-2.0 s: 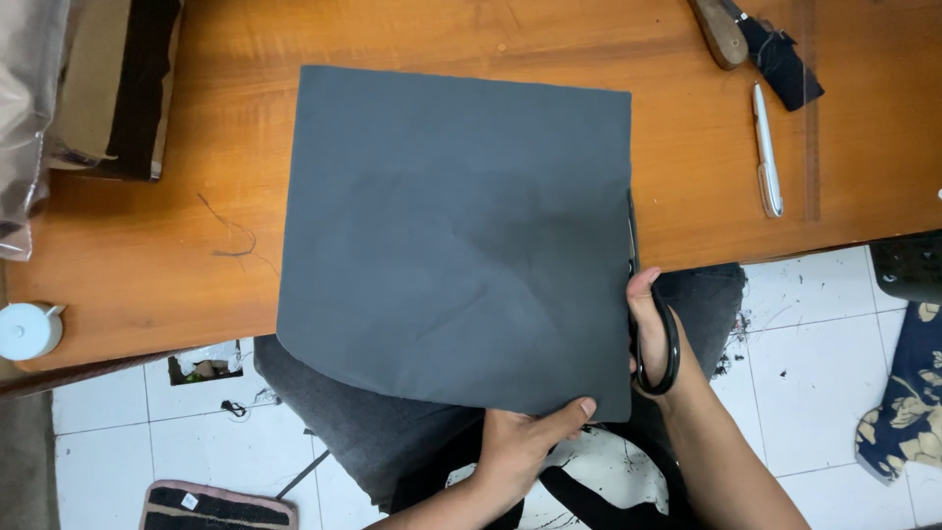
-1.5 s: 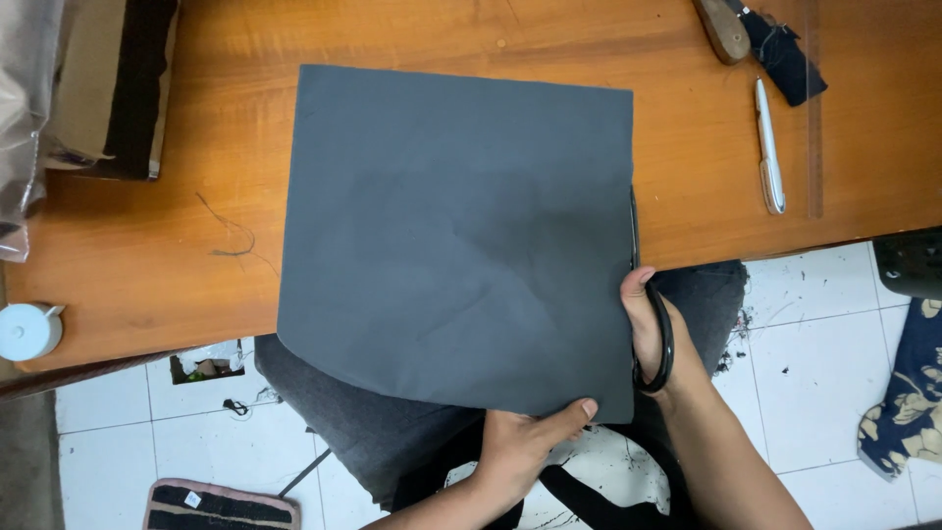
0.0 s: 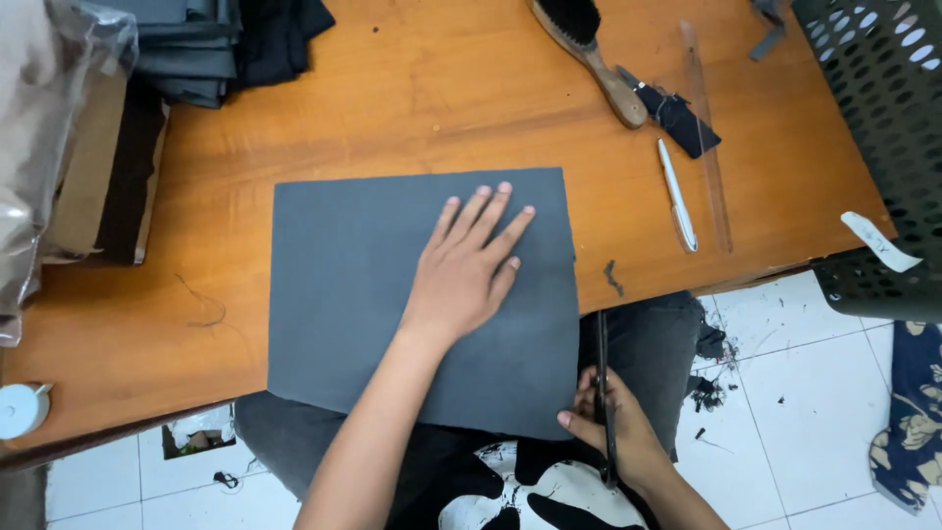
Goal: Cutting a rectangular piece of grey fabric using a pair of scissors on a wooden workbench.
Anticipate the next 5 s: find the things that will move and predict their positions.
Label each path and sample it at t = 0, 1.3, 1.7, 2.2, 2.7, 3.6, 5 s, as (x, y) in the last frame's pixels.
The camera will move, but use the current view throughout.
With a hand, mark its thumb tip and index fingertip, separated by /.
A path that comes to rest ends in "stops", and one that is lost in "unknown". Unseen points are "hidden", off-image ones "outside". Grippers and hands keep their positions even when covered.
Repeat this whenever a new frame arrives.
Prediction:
grey fabric piece: (422, 302) (399, 331) (388, 334) (384, 332) (390, 332) (396, 332) (400, 333)
black-handled scissors: (605, 395) (559, 375) (551, 360) (550, 352) (551, 352) (545, 345) (546, 341)
left hand: (516, 258)/(531, 209) (433, 247)/(442, 240) (475, 290)/(451, 266) (482, 280)/(491, 278) (479, 284)/(495, 255) (497, 280)/(481, 281) (496, 281)/(484, 281)
right hand: (558, 413)/(580, 395) (555, 395)/(520, 362) (558, 368)/(513, 359) (567, 371)/(513, 355) (562, 362)/(523, 366) (549, 341)/(524, 368) (539, 339)/(526, 371)

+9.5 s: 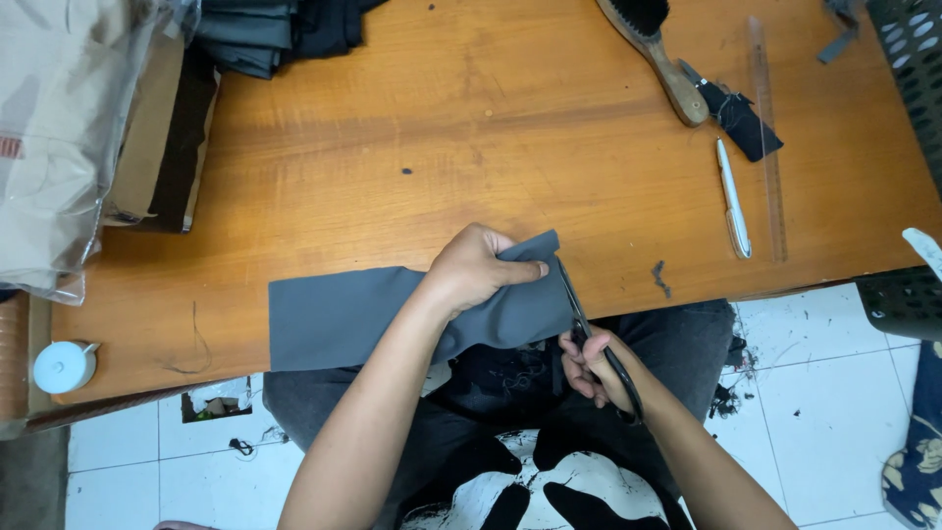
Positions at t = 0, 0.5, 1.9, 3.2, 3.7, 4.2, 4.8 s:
grey fabric piece: (446, 322) (447, 323) (448, 324) (448, 325) (450, 329) (446, 329) (434, 272)
black-handled scissors: (589, 337) (588, 335) (586, 335) (586, 337) (585, 334) (600, 345) (622, 371)
left hand: (547, 272)/(537, 274) (547, 272)/(537, 274) (549, 275)/(539, 277) (546, 266)/(539, 280) (546, 263)/(541, 276) (540, 247)/(535, 283) (453, 109)/(439, 104)
right hand: (595, 330)/(569, 362) (590, 331)/(569, 366) (589, 327)/(568, 364) (598, 323)/(560, 359) (593, 320)/(553, 355) (587, 335)/(577, 348) (584, 360)/(590, 364)

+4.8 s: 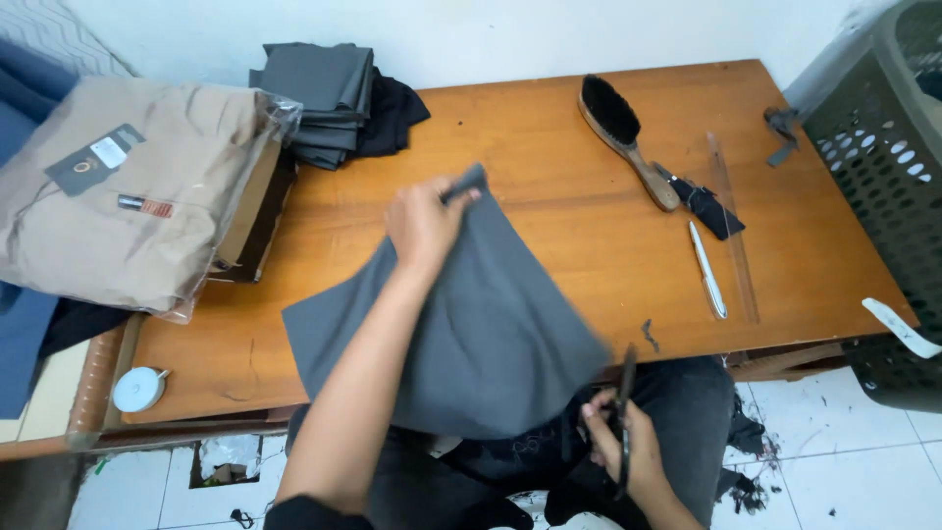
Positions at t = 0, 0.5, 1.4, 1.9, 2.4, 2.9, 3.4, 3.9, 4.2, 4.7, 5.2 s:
grey fabric piece: (453, 324) (452, 356) (430, 289) (423, 247) (423, 233) (431, 254) (430, 259) (430, 259) (430, 259) (436, 259) (421, 258)
black-handled scissors: (621, 420) (662, 419) (673, 327) (739, 371) (745, 315) (763, 266) (851, 333) (656, 265) (586, 231) (591, 228) (651, 207)
left hand: (475, 192)/(465, 189) (537, 320)/(528, 269) (461, 165)/(440, 123) (458, 125)/(430, 89) (515, 286)/(501, 231) (513, 357)/(508, 287) (515, 386)/(500, 282) (524, 402)/(523, 305) (524, 404)/(525, 308) (511, 254)/(509, 224) (511, 261)/(500, 219)
right hand: (586, 408)/(592, 413) (630, 405)/(630, 410) (660, 332)/(677, 322) (724, 369)/(730, 376) (713, 300)/(714, 305) (720, 266)/(728, 275) (856, 265)/(856, 281) (621, 285)/(634, 250) (566, 244)/(580, 222) (593, 244)/(587, 221) (637, 221)/(648, 200)

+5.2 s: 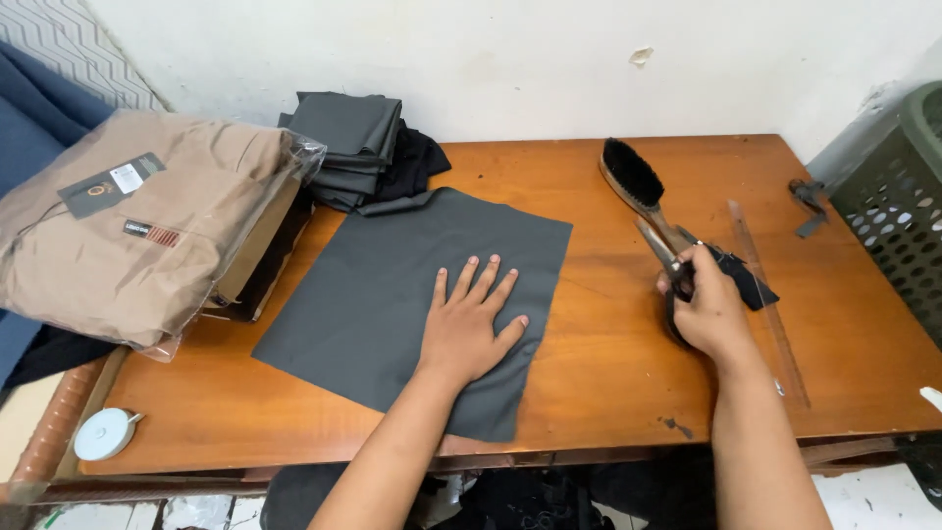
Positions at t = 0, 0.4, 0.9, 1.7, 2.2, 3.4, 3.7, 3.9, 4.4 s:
grey fabric piece: (427, 309) (435, 301) stops
black-handled scissors: (676, 274) (580, 330) (613, 307) (610, 321) (584, 323) (634, 316) (590, 330) (595, 329) (686, 328)
left hand: (524, 320)/(514, 274) (525, 341)/(532, 313) (547, 383)/(537, 296) (550, 398)/(537, 294) (555, 403)/(541, 287) (561, 402)/(538, 283) (559, 402)/(539, 284) (560, 403)/(538, 282) (554, 409)/(540, 278)
right hand: (660, 287)/(672, 266) (554, 353)/(576, 320) (611, 319)/(604, 300) (594, 339)/(595, 319) (566, 339)/(576, 313) (596, 327)/(611, 312) (564, 360)/(577, 329) (574, 353)/(584, 332) (689, 343)/(676, 329)

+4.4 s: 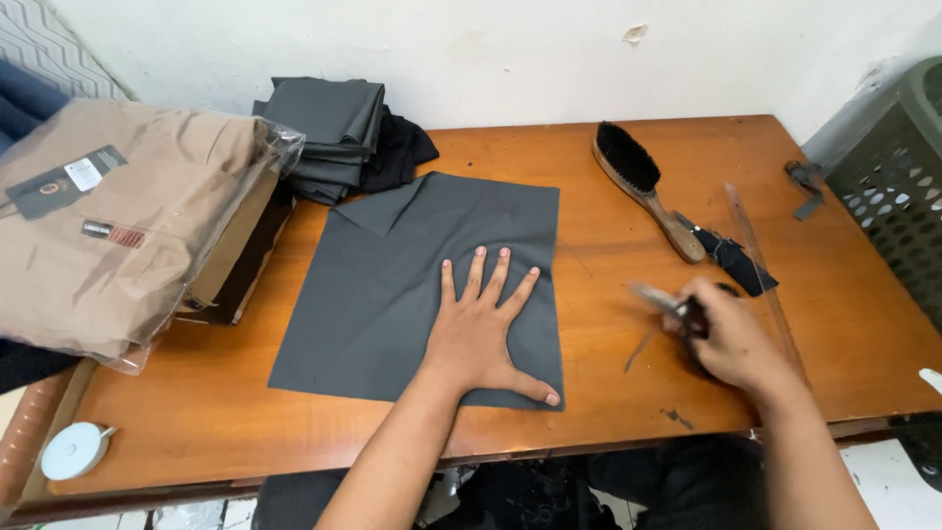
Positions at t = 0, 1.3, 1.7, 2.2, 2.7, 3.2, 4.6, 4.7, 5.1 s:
grey fabric piece: (428, 290) (469, 344) (472, 344) (491, 348) (493, 349) (492, 349) (497, 356) stops
black-handled scissors: (687, 314) outside outside outside stops
left hand: (555, 404)/(536, 267) (601, 513)/outside (593, 450)/(595, 444) (615, 473)/(617, 490) (629, 476)/(633, 479) (630, 477)/(630, 482) (638, 486)/(645, 501) stops
right hand: (690, 330)/(677, 316) outside outside/(624, 528) outside outside outside outside outside outside

